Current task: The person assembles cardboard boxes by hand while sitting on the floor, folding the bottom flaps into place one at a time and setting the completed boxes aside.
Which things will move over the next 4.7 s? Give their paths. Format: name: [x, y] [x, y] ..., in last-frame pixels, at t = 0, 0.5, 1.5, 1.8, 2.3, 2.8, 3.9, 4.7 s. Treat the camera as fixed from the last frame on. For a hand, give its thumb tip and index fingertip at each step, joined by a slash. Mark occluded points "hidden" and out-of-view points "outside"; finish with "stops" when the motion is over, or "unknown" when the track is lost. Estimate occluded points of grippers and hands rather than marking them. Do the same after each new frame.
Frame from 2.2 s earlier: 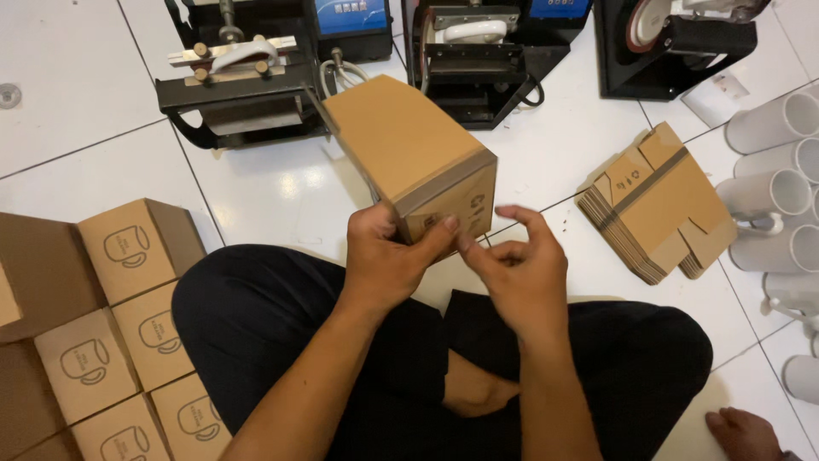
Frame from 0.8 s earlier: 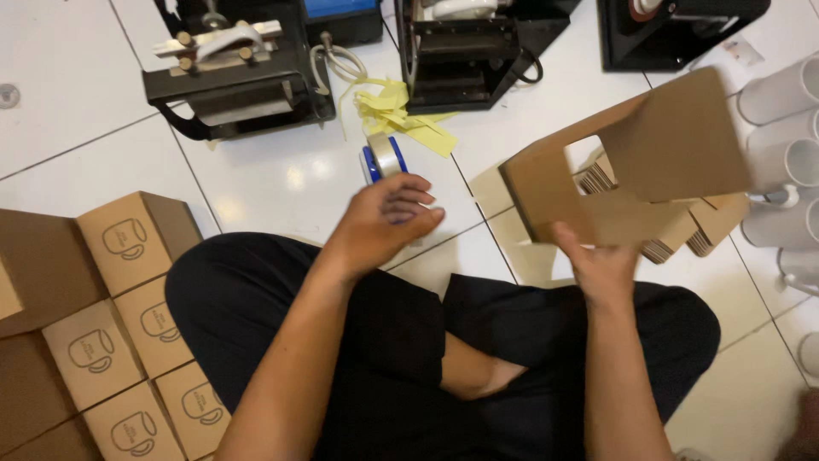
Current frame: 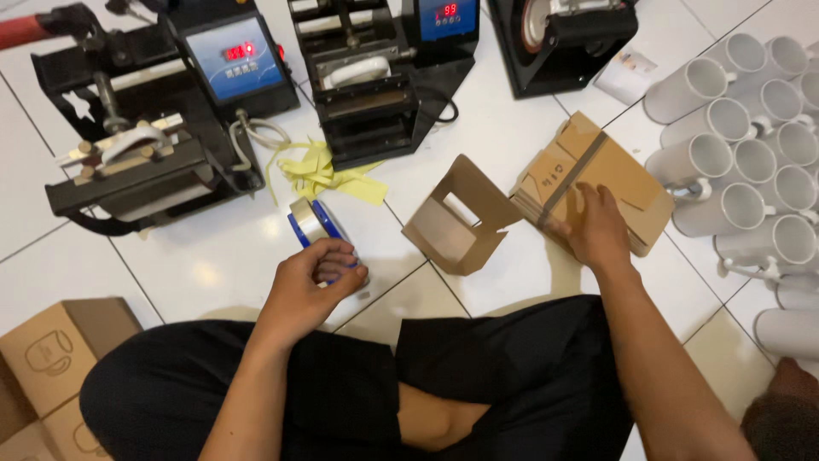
brown cardboard mug box: [595, 179] [614, 181] outside hidden hidden hidden hidden hidden
left hand: [368, 281]/[352, 261] [367, 279]/[355, 262] [461, 392]/[429, 343] outside/[404, 307] [387, 419]/[349, 270] [408, 396]/[367, 276] [393, 317]/[370, 276] [409, 316]/[386, 281]
right hand: [550, 233]/[579, 194] [598, 228]/[594, 205] [617, 383]/[582, 327] [565, 385]/[516, 300] [548, 417]/[496, 314] [472, 359]/[496, 290] [430, 379]/[450, 307] [428, 390]/[459, 318]

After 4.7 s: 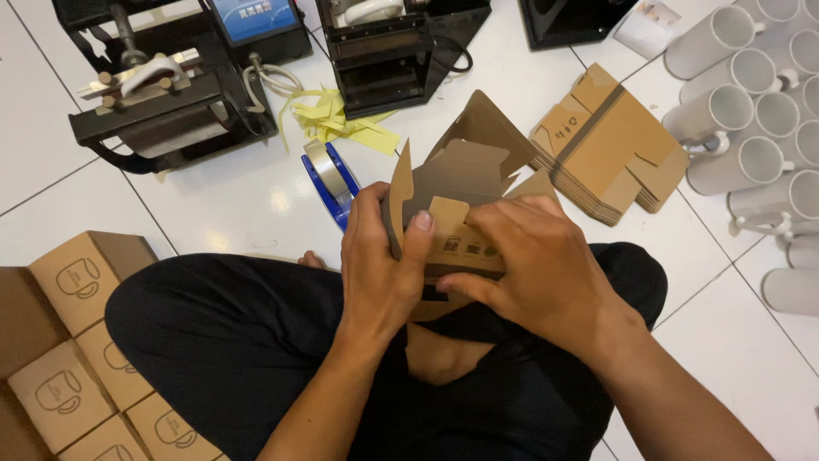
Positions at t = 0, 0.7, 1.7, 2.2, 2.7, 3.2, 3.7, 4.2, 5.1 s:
brown cardboard mug box: [458, 230] [476, 215] [461, 226] [455, 238] [479, 272] [474, 248] [478, 244] [489, 192] [484, 245]
left hand: [422, 222]/[399, 201] [441, 231]/[415, 200] [443, 265]/[387, 204] [414, 279]/[379, 190] [440, 351]/[421, 235] [438, 286]/[431, 200] [449, 290]/[429, 181] [470, 300]/[443, 243] [453, 258]/[465, 236]
right hand: [438, 303]/[469, 235] [467, 298]/[442, 243] [491, 306]/[447, 272] [636, 348]/[589, 309] [504, 286]/[517, 232] [505, 253]/[519, 212] [511, 262]/[519, 212] [530, 208]/[570, 182] [565, 271]/[539, 191]

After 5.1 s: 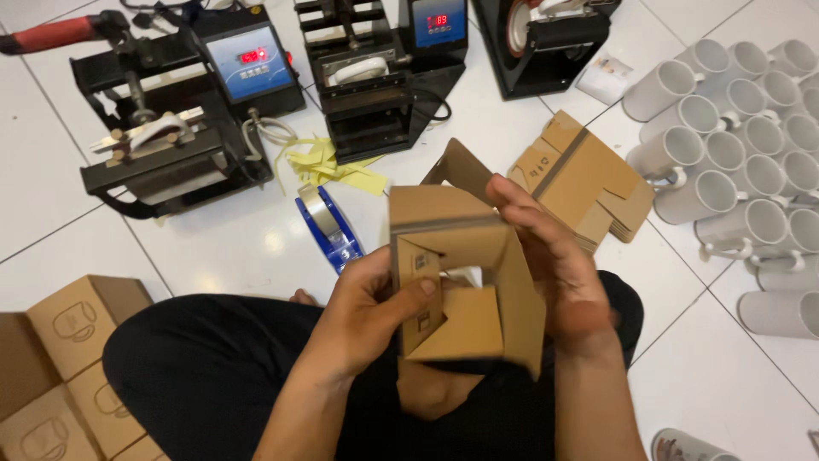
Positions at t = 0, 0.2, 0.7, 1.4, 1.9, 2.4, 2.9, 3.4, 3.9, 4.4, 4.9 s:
brown cardboard mug box: [461, 275] [442, 281] [461, 281] [424, 252] [321, 235] [269, 194] [269, 194] [272, 196] [313, 224] [333, 223] [330, 212]
blue tape dispenser: [329, 228] [329, 228] [329, 228] [329, 228] [336, 247] [341, 258] [339, 246] [337, 222] stops
left hand: [435, 289]/[446, 268] [431, 281]/[441, 278] [431, 272]/[452, 275] [407, 261]/[412, 276] [288, 245]/[306, 247] [216, 189]/[246, 189] [215, 190]/[246, 185] [224, 200]/[246, 190] [288, 260]/[309, 225] [334, 292]/[353, 252] [349, 256]/[346, 265]
right hand: [530, 296]/[504, 227] [494, 337]/[471, 220] [472, 294]/[481, 228] [422, 277]/[449, 213] [396, 188]/[372, 168] [354, 256]/[354, 255] [347, 270]/[354, 274] [371, 287]/[372, 283] [413, 299]/[442, 244] [353, 274]/[397, 204] [344, 262]/[385, 212]

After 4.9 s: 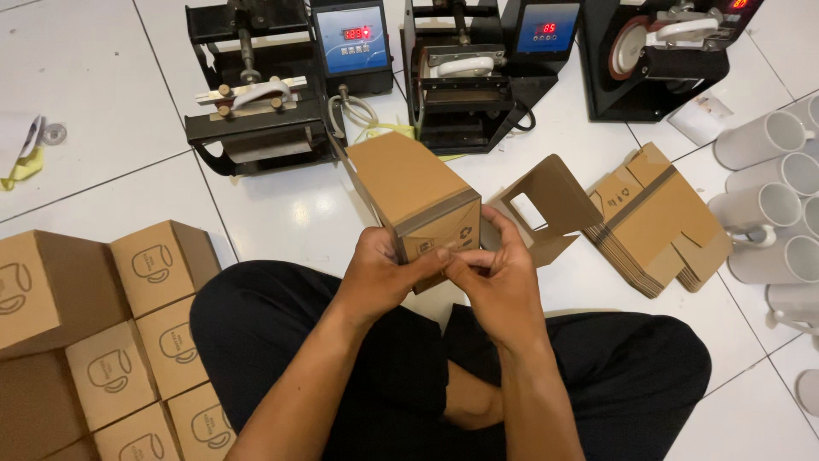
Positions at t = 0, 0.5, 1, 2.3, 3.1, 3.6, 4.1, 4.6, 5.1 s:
brown cardboard mug box: [416, 205] [392, 204] [421, 224] [620, 228] stops
brown cardboard mug box: [658, 215] [658, 215] [658, 215] [658, 215] [671, 220] [744, 264] [656, 338] [553, 355] [558, 332]
left hand: [458, 258]/[451, 266] [414, 225]/[410, 221] [423, 290]/[422, 242] [417, 254]/[381, 214] [423, 249]/[390, 216] [419, 243]/[391, 207] [606, 343]/[608, 221] [534, 419]/[526, 250] [526, 423]/[501, 272]
right hand: [441, 261]/[481, 216] [454, 271]/[467, 251] [503, 267]/[473, 227] [612, 299]/[631, 268] [633, 268]/[645, 269] [731, 318]/[778, 304] [773, 435]/[739, 369] [669, 403]/[597, 355] [587, 362]/[600, 279]

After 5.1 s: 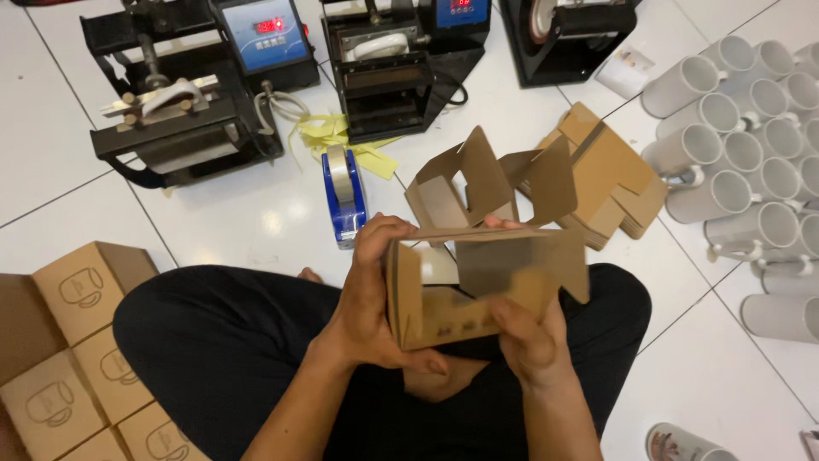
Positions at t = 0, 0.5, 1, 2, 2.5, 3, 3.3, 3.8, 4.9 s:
brown cardboard mug box: [480, 288] [470, 284] [456, 295] [492, 293] [476, 290] [478, 268] [478, 269] [526, 214] [424, 251]
left hand: [444, 378]/[405, 236] [418, 333]/[412, 223] [414, 331]/[408, 229] [488, 371]/[468, 254] [433, 277]/[442, 247] [432, 254]/[426, 217] [431, 260]/[438, 225] [437, 295]/[419, 251] [409, 319]/[428, 260]
right hand: [499, 310]/[510, 231] [587, 357]/[519, 243] [498, 335]/[504, 258] [535, 231]/[555, 229] [478, 261]/[496, 264] [529, 294]/[525, 211] [493, 272]/[493, 238] [551, 236]/[563, 222] [435, 277]/[457, 197]

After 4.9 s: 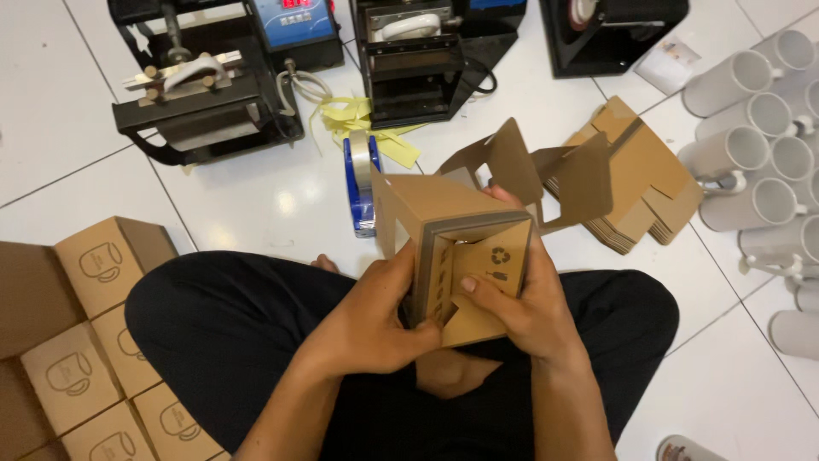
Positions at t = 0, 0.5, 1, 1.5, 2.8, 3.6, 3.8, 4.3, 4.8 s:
brown cardboard mug box: [458, 256] [396, 230] [362, 189] [344, 190] [227, 135] [285, 157] [352, 203] [512, 211] [537, 239]
blue tape dispenser: [361, 183] [361, 183] hidden hidden [361, 179] [378, 173] stops
piece of clear tape: hidden hidden hidden hidden hidden [424, 281] [461, 296] [641, 340] [556, 319]
left hand: [435, 324]/[458, 263] [381, 291]/[407, 247] [358, 218]/[361, 195] [325, 208]/[351, 189] [219, 148]/[227, 131] [285, 206]/[293, 168] [360, 251]/[371, 227] [540, 289]/[544, 250] [542, 324]/[545, 280]
right hand: [464, 282]/[492, 196] [439, 240]/[443, 174] [383, 204]/[410, 146] [375, 180]/[402, 127] [365, 241]/[376, 244] [428, 291]/[423, 286] [467, 309]/[459, 303] [642, 371]/[715, 293] [555, 332]/[591, 288]

